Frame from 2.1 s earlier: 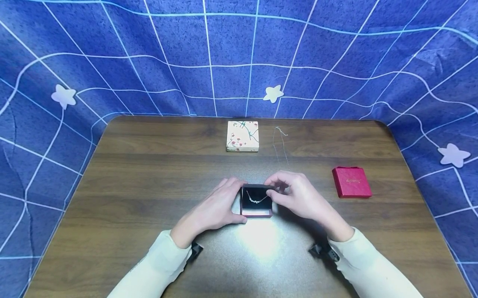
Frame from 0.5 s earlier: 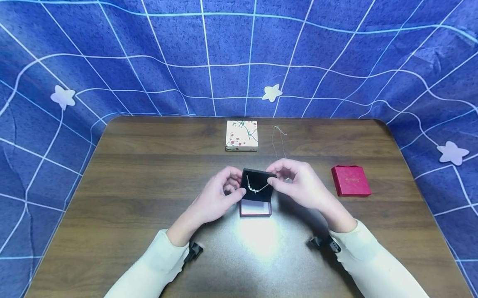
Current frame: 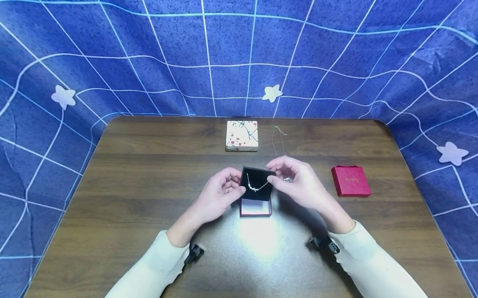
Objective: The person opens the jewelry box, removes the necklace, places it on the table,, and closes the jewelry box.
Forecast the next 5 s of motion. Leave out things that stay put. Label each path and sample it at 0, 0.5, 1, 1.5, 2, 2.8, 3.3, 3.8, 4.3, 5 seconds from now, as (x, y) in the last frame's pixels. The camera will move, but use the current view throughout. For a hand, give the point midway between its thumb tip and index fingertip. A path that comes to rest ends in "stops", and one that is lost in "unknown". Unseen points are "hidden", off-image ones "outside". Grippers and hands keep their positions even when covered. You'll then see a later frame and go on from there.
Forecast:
black velvet insert: (257, 184) (256, 182) (254, 181) (253, 181) (253, 182) (253, 182) (252, 182) (254, 187) (255, 190) (258, 194)
silver necklace: (256, 188) (254, 186) (252, 184) (251, 183) (250, 183) (251, 184) (251, 181) (254, 177) stops
right hand: (263, 174) (263, 172) (249, 187) (247, 186) (248, 185) (250, 185) (250, 183) (254, 178) (257, 177) (252, 175)

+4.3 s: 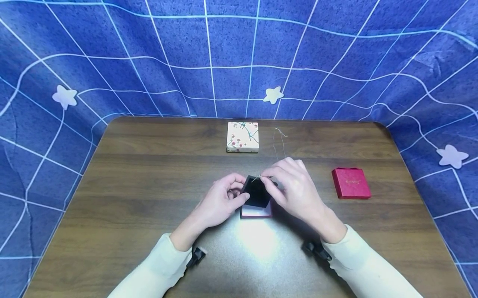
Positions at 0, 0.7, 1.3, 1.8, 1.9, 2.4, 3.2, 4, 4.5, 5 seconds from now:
silver necklace: (258, 178) (255, 176) (253, 173) (256, 171) (257, 171) (264, 170) (271, 165) (278, 162) stops
right hand: (258, 178) (253, 177) (250, 173) (254, 171) (255, 171) (261, 170) (268, 164) (276, 158) (273, 159) (272, 160)

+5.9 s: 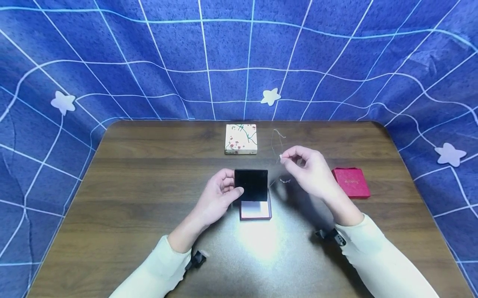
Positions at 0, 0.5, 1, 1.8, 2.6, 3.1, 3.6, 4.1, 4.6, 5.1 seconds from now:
silver necklace: (279, 164) (283, 159) (297, 149) (310, 136) (309, 109) (305, 132) (303, 138) (302, 143) (303, 148) (302, 154)
right hand: (278, 160) (287, 150) (305, 135) (316, 115) (311, 95) (307, 122) (307, 138) (303, 154) (302, 167) (301, 178)

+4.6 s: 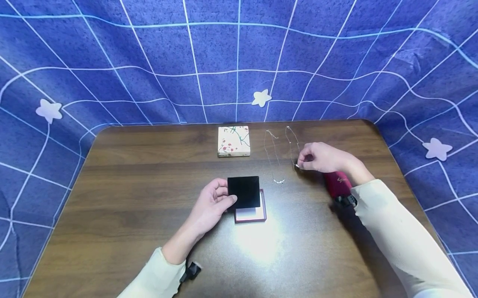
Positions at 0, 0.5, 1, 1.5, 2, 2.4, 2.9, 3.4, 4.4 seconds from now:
black velvet insert: (243, 192) (243, 192) (243, 193) (243, 193) (245, 191) (247, 190) (248, 190) (249, 192) (258, 197)
right hand: (295, 167) (295, 178) (296, 181) (296, 180) (291, 171) (278, 172) (258, 186) (255, 194) (266, 199)

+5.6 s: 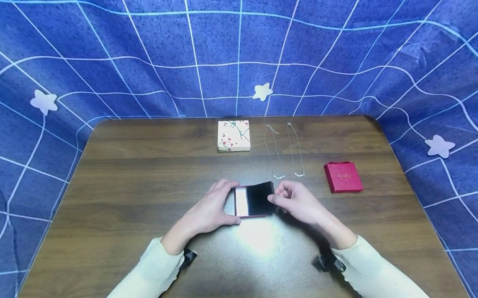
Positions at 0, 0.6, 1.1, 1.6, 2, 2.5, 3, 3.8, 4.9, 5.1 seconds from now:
black velvet insert: (261, 199) (257, 199) (251, 201) stops
right hand: (268, 200) (263, 200) (257, 202) (257, 203) (256, 203) (256, 201) (252, 201) (252, 202) (259, 194) (273, 185)

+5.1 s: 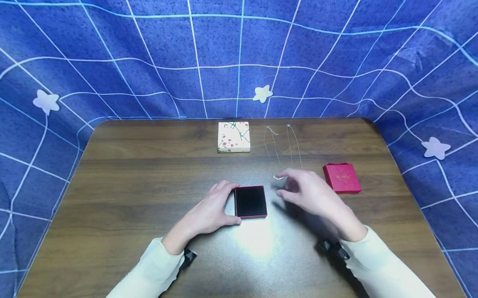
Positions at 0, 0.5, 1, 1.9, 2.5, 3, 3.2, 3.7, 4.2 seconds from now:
red jewelry box lid: (342, 178) (342, 178) (342, 178) (342, 178) (342, 177) (333, 174) (328, 174) (312, 180) (291, 187)
right hand: (272, 185) (310, 173) (328, 175) (333, 179) (332, 178) (322, 175) (315, 175) (296, 180) (278, 187)

